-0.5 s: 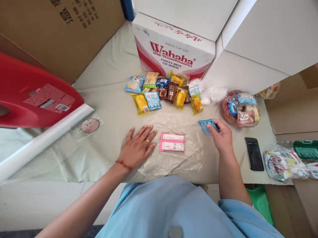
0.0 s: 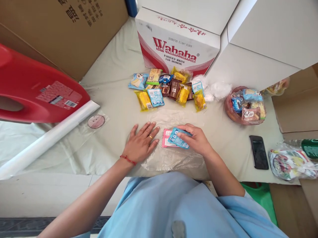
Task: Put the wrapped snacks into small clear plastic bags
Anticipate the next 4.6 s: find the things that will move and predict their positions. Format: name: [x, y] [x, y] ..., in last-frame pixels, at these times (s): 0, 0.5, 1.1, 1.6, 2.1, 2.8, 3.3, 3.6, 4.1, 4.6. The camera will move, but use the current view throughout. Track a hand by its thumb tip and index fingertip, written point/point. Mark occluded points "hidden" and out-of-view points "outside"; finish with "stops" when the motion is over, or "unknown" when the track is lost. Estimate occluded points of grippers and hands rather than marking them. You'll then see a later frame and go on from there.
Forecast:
light blue snack packet: [179, 138] [173, 138] [177, 138] [177, 138] [177, 138] [177, 136] stops
pink snack packet: [168, 139] [168, 139] [168, 139] [168, 139] [168, 139] [178, 138] [179, 138] [176, 136] [172, 132] [173, 135]
clear plastic wrap sheet: [173, 143] [173, 143] [173, 143] [175, 136] [174, 129] [174, 130] [175, 131] [174, 134] [175, 136] [175, 136]
left hand: [157, 140]/[160, 128] [157, 140]/[160, 128] [145, 147]/[153, 135] [144, 145]/[146, 146] unknown
right hand: [177, 132]/[173, 129] [170, 147]/[169, 133] [192, 162]/[190, 153] [198, 150]/[194, 151] [199, 128]/[195, 124] [178, 117]/[178, 116] [174, 121]/[174, 119] [176, 139]/[170, 138] [176, 143]/[167, 137] [170, 146]/[165, 143]

